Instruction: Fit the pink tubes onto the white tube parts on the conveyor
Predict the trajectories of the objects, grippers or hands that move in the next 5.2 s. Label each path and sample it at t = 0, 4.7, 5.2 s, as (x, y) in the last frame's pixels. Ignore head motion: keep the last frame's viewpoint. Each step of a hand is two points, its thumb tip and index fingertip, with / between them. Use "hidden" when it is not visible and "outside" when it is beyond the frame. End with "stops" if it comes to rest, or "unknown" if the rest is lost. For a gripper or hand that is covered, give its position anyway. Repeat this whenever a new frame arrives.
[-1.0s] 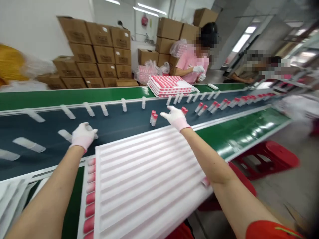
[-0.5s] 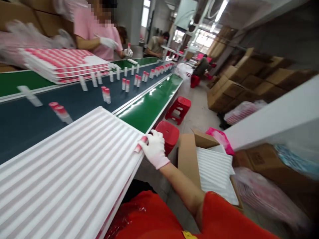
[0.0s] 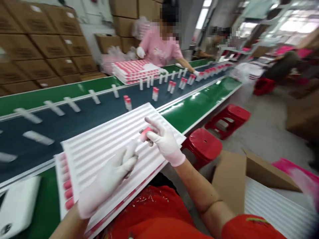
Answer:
empty white grooved tray: (117, 156) outside hidden
right hand: (144, 133)/(143, 120) outside unknown

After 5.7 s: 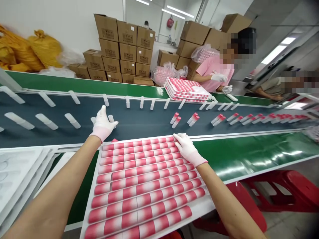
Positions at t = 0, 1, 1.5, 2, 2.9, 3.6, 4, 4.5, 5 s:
pink tube: (171, 139) (152, 133) (149, 136) (171, 114) stops
white tube part: (114, 129) (141, 140) (141, 140) (165, 116) stops
pink tube: hidden hidden hidden hidden (164, 130) (150, 129) (173, 119) (175, 117) (175, 117)
white tube part: (94, 121) (94, 121) (94, 121) (109, 118) (151, 138) (144, 136) (169, 124) (172, 121) (172, 121)
pink tube: hidden hidden hidden hidden hidden hidden hidden (163, 140) (153, 133)
white tube part: (73, 121) (73, 121) (73, 121) (73, 121) (73, 121) (73, 121) (101, 118) (111, 119) (143, 141)
right hand: (177, 141)/(172, 136) (154, 136)/(148, 128) (150, 135)/(148, 133) (165, 121)/(169, 115) (164, 133)/(160, 131) (149, 137)/(150, 137) (172, 120)/(176, 120) (164, 144)/(161, 142) (154, 134)/(150, 129)

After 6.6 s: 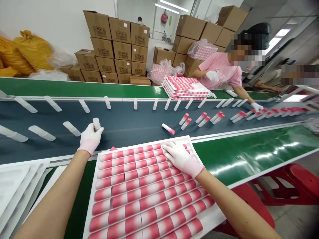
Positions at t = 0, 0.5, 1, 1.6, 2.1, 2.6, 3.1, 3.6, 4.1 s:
pink tube: (171, 131) (171, 131) (171, 131) (174, 122) (175, 119) (166, 118) (171, 117) stops
white tube part: (165, 126) (165, 126) (165, 126) (173, 111) (171, 115) (170, 119) (168, 122) stops
pink tube: (166, 147) (162, 148) (164, 150) (143, 130) (155, 115) (165, 121) (169, 121) stops
white tube part: hidden (145, 148) (148, 153) (137, 139) (148, 134) (158, 130) (166, 126) stops
pink tube: hidden hidden hidden hidden hidden hidden (187, 147) (196, 139) (158, 136)
white tube part: (72, 129) (72, 129) (72, 129) (72, 129) (72, 129) (72, 129) (72, 129) (86, 123) (127, 142)
right hand: (165, 152)/(161, 151) (160, 148)/(158, 139) (161, 150)/(155, 141) (173, 124)/(166, 117) (174, 123)/(171, 122) (165, 124)/(162, 120) (185, 149)/(181, 147) (193, 142)/(193, 138) (157, 142)/(155, 132)

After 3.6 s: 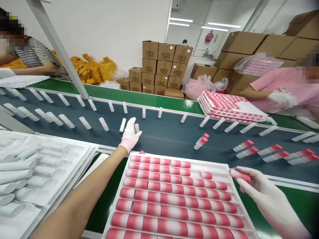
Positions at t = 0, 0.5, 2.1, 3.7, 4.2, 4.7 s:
pink tube: (240, 175) (198, 160) (180, 158) (188, 159) (189, 166) (186, 146)
white tube part: (137, 127) (167, 151) (168, 162) hidden hidden (176, 152)
left hand: (140, 132)/(136, 121) (165, 154)/(165, 153) (166, 163)/(164, 157) (178, 157)/(179, 153) (181, 165)/(182, 168) (171, 153)/(171, 136)
right hand: (237, 178)/(235, 172) (191, 162)/(190, 150) (172, 154)/(174, 149) (175, 157)/(176, 155) (171, 164)/(175, 158) (181, 143)/(181, 140)

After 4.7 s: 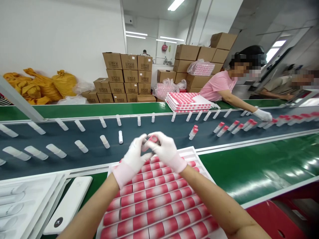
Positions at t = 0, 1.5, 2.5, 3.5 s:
pink tube: (152, 139) (180, 133) stops
white tube part: (145, 147) (178, 138) stops
pink tube: hidden (172, 155) (154, 158) (188, 134)
white tube part: (121, 137) (156, 163) hidden (185, 139)
white tube part: (105, 141) (105, 141) (105, 141) (130, 134)
left hand: (147, 150)/(144, 136) (151, 168)/(154, 161) (155, 167)/(157, 168) (133, 137)/(133, 136)
right hand: (150, 139)/(151, 136) (170, 156)/(166, 152) (150, 165)/(150, 158) (195, 169)/(191, 166)

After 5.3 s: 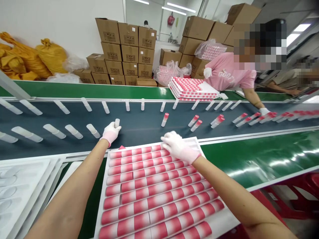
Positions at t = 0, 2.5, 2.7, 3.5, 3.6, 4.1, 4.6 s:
pink tube: (164, 145) (187, 121) (188, 127) stops
white tube part: (117, 123) (182, 127) (184, 131) stops
pink tube: hidden hidden hidden (156, 142) (157, 142) (153, 145) (147, 148)
white tube part: (93, 131) (93, 131) (113, 123) (145, 159) (150, 164) hidden hidden
left hand: (122, 124)/(119, 126) (118, 123)/(104, 111) (119, 127)/(111, 122) (150, 150)/(146, 156) (150, 149)/(146, 155) (153, 150)/(153, 152) (151, 150)/(151, 155)
right hand: (163, 140)/(162, 139) (180, 120)/(180, 121) (179, 122)/(183, 120) (159, 144)/(151, 132) (159, 146)/(150, 130) (147, 151)/(149, 144) (142, 157)/(140, 149)

